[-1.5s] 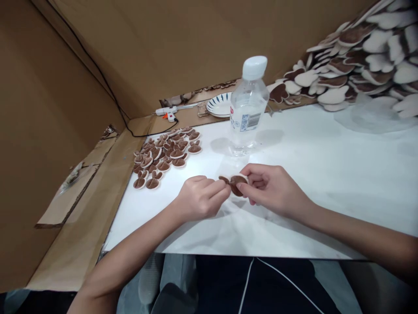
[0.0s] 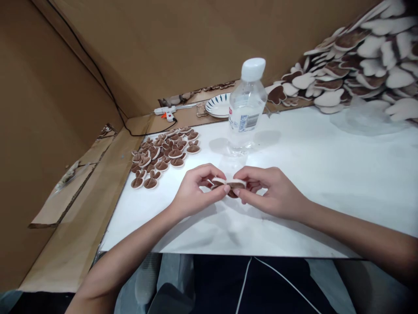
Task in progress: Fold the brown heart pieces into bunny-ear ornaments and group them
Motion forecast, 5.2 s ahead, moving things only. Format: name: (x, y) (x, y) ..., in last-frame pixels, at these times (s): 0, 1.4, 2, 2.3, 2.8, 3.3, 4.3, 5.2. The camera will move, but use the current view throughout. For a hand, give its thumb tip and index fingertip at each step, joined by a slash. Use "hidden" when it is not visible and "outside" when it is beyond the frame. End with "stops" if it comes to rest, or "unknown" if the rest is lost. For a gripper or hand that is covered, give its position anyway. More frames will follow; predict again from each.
left hand: (227, 188)/(225, 181) (233, 186)/(229, 188) (231, 187)/(227, 186) (231, 188)/(223, 199) (229, 180)/(226, 185) (231, 182)/(228, 183) (233, 187)/(236, 178) (232, 189)/(231, 177)
right hand: (237, 190)/(235, 191) (234, 185)/(236, 189) (236, 184)/(237, 186) (238, 188)/(245, 198) (235, 187)/(236, 184) (236, 181)/(240, 183) (238, 191)/(239, 196) (233, 196)/(235, 190)

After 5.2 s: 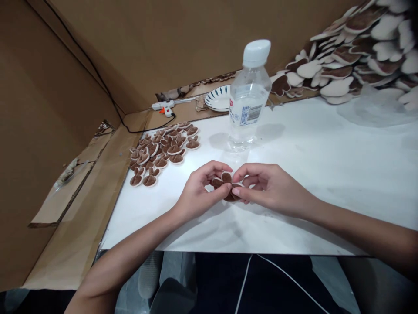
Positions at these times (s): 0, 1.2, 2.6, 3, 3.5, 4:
brown and white fabric bunny piece: (228, 185) (233, 179) (227, 182) (225, 178) (230, 176) (227, 180)
left hand: (233, 186)/(232, 173) (231, 183)/(227, 164) (233, 185)/(231, 171) (236, 186)/(226, 164) (229, 185)/(231, 178) (227, 185)/(225, 176)
right hand: (234, 193)/(236, 186) (236, 176)/(236, 183) (234, 178)/(238, 185) (236, 179)/(237, 186) (238, 180)/(238, 192) (238, 192)/(240, 180)

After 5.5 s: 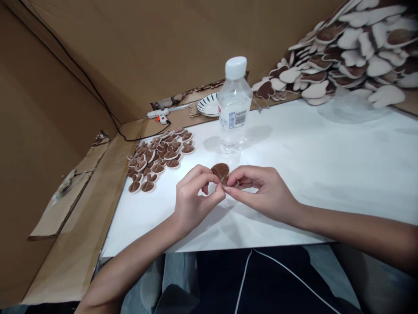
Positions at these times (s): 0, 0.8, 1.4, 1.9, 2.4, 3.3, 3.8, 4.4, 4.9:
left hand: (218, 184)/(221, 186) (220, 183)/(222, 184) (218, 183)/(222, 185) (217, 181)/(221, 184) (221, 182)/(222, 182) (220, 183)/(222, 185) (218, 182)/(220, 185) (223, 186)/(219, 164) (226, 183)/(212, 176)
right hand: (228, 191)/(228, 189) (227, 193)/(230, 184) (227, 193)/(228, 187) (228, 190)/(228, 187) (229, 188)/(232, 182) (227, 192)/(229, 188) (230, 193)/(230, 191) (231, 188)/(236, 185) (232, 179)/(230, 168)

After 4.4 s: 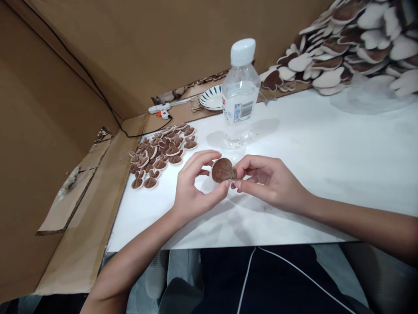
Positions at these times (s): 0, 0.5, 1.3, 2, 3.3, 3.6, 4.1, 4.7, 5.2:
brown and white fabric bunny piece: (225, 171) (225, 176) (232, 180) (230, 178) (226, 181) (224, 184) (229, 182) (232, 180) (230, 172)
left hand: (227, 182)/(223, 159) (231, 180)/(216, 172) (231, 179)/(229, 169) (228, 175)/(226, 175) (238, 187)/(229, 169) (234, 193)/(231, 170) (231, 183)/(227, 169) (227, 172)/(230, 176) (226, 177)/(220, 166)
right hand: (236, 185)/(241, 181) (237, 175)/(235, 164) (238, 171)/(236, 165) (234, 178)/(232, 179) (235, 176)/(243, 185) (232, 180)/(247, 189) (232, 176)/(243, 184) (234, 174)/(237, 179) (233, 181)/(234, 181)

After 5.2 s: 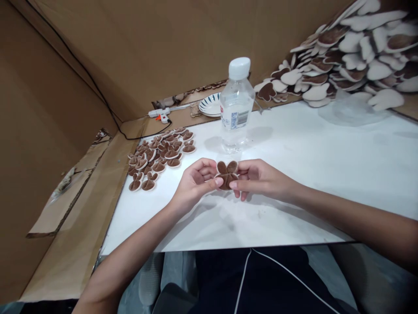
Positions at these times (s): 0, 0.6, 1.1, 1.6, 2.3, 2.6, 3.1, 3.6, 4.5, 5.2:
left hand: (223, 180)/(217, 169) (226, 180)/(223, 174) (219, 169)/(218, 178) (223, 173)/(219, 177) (221, 172)/(219, 182) (221, 170)/(220, 177) (223, 172)/(219, 171) (225, 174)/(221, 173) (228, 181)/(223, 174) (222, 173)/(217, 161)
right hand: (229, 183)/(231, 184) (231, 184)/(234, 186) (231, 176)/(230, 176) (232, 170)/(231, 174) (230, 172)/(234, 179) (231, 166)/(234, 175) (229, 173)/(232, 174) (229, 177)/(230, 177) (230, 180)/(228, 182) (229, 177)/(227, 174)

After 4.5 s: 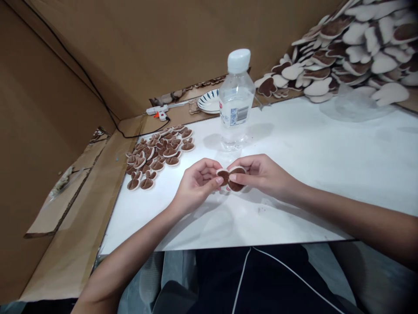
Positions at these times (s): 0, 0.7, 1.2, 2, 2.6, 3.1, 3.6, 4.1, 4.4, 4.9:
brown and white fabric bunny piece: (231, 178) (224, 169) (223, 170) (227, 177) (226, 177) (224, 175) (227, 169) (226, 168) (222, 174) (225, 171)
left hand: (227, 179)/(222, 171) (221, 171)/(216, 159) (222, 177)/(217, 160) (223, 181)/(224, 168) (219, 176)/(222, 175) (217, 168)/(217, 164) (208, 166)/(211, 156) (213, 172)/(209, 155) (230, 185)/(222, 159) (222, 178)/(214, 162)
right hand: (229, 178)/(228, 180) (228, 175)/(226, 172) (228, 171)/(230, 174) (230, 169)/(234, 177) (228, 175)/(232, 178) (229, 169)/(232, 175) (232, 163)/(231, 169) (232, 162)/(232, 167) (229, 169)/(232, 173) (233, 174)/(234, 170)

